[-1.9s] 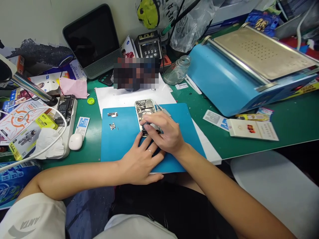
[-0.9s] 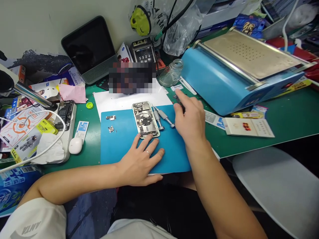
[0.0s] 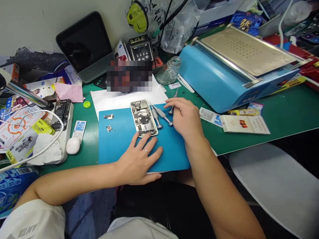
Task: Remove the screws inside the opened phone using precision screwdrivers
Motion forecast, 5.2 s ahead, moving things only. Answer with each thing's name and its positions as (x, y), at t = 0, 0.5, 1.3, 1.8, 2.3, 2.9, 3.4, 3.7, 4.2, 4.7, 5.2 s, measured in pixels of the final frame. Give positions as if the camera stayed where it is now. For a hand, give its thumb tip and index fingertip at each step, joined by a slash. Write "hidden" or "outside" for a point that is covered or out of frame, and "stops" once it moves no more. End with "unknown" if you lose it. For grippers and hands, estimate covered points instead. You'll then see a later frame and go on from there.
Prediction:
dark gray precision screwdriver: (172, 108) (169, 106) (165, 111) (168, 110) (171, 109) (170, 113) (170, 111) (167, 111) (160, 114) (161, 115) (160, 112)
right hand: (176, 108)/(164, 110) (169, 111)/(158, 106) (163, 109)/(158, 109) (162, 110)/(159, 107) (164, 108)/(164, 110) (158, 112)/(163, 117) (159, 108)/(162, 112) (159, 109)/(158, 110) (160, 108)/(156, 110) (161, 128)/(155, 115) (164, 127)/(156, 120)

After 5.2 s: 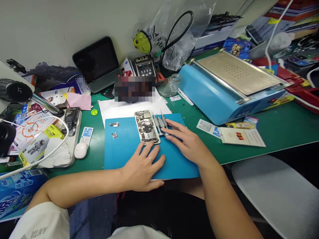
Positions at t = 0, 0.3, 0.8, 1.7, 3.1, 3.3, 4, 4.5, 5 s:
silver precision screwdriver: (160, 123) (162, 123) (181, 128) (187, 122) (194, 128) (193, 125) (191, 126) (153, 135) (153, 136)
right hand: (168, 135)/(160, 129) (170, 135)/(162, 133) (190, 132)/(183, 131) (192, 125)/(187, 124) (192, 127)/(199, 121) (185, 125)/(196, 113) (184, 127)/(203, 111) (155, 136)/(166, 122) (154, 138)/(161, 125)

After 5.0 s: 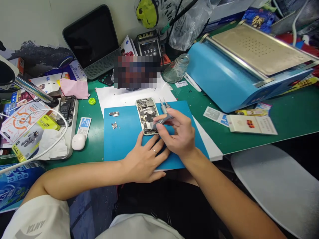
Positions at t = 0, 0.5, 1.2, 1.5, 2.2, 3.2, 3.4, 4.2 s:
silver precision screwdriver: (162, 120) (160, 121) (159, 122) (159, 122) (159, 122) (157, 123) (155, 125) (154, 125)
right hand: (156, 127)/(165, 111) (155, 127)/(161, 112) (154, 128)/(162, 112) (155, 128)/(161, 112) (155, 128)/(161, 113) (154, 129)/(160, 113) (152, 130)/(156, 120) (152, 129)/(154, 119)

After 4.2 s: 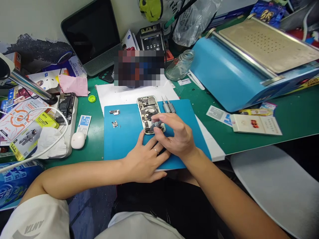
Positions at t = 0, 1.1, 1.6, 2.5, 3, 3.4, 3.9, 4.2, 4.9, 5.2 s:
silver precision screwdriver: (157, 124) (158, 123) (161, 121) (164, 116) (158, 122) (157, 121) (158, 120) (164, 117) (166, 117) (167, 116)
right hand: (154, 128)/(157, 118) (153, 127)/(160, 116) (159, 126)/(165, 108) (159, 123)/(171, 105) (153, 128)/(161, 113) (151, 127)/(160, 116) (153, 125)/(163, 111) (157, 123)/(169, 109) (159, 122)/(172, 108) (159, 121)/(173, 108)

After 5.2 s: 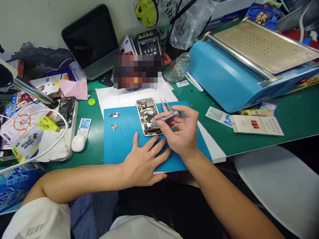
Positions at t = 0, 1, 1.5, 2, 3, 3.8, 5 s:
silver precision screwdriver: hidden hidden hidden hidden (220, 96) (178, 104) (172, 106)
left hand: (167, 175)/(172, 149) (169, 178)/(170, 151) (167, 164)/(169, 148) (167, 176)/(170, 150) stops
right hand: (158, 124)/(170, 111) (158, 141)/(159, 131) unknown

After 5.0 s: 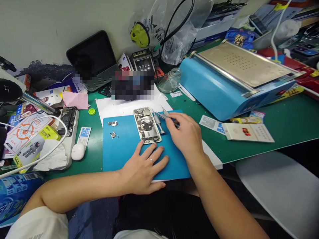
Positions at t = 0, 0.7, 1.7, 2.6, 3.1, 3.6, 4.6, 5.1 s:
dark gray precision screwdriver: (168, 119) (178, 109) (190, 123) (205, 130) (205, 128) (194, 123) (151, 134) (155, 131)
right hand: (168, 119)/(165, 117) (180, 113)/(177, 109) (177, 116)/(174, 117) (194, 123)/(186, 115) (222, 122)/(191, 131) (182, 122)/(178, 126) (151, 137)/(161, 124) (154, 134)/(165, 123)

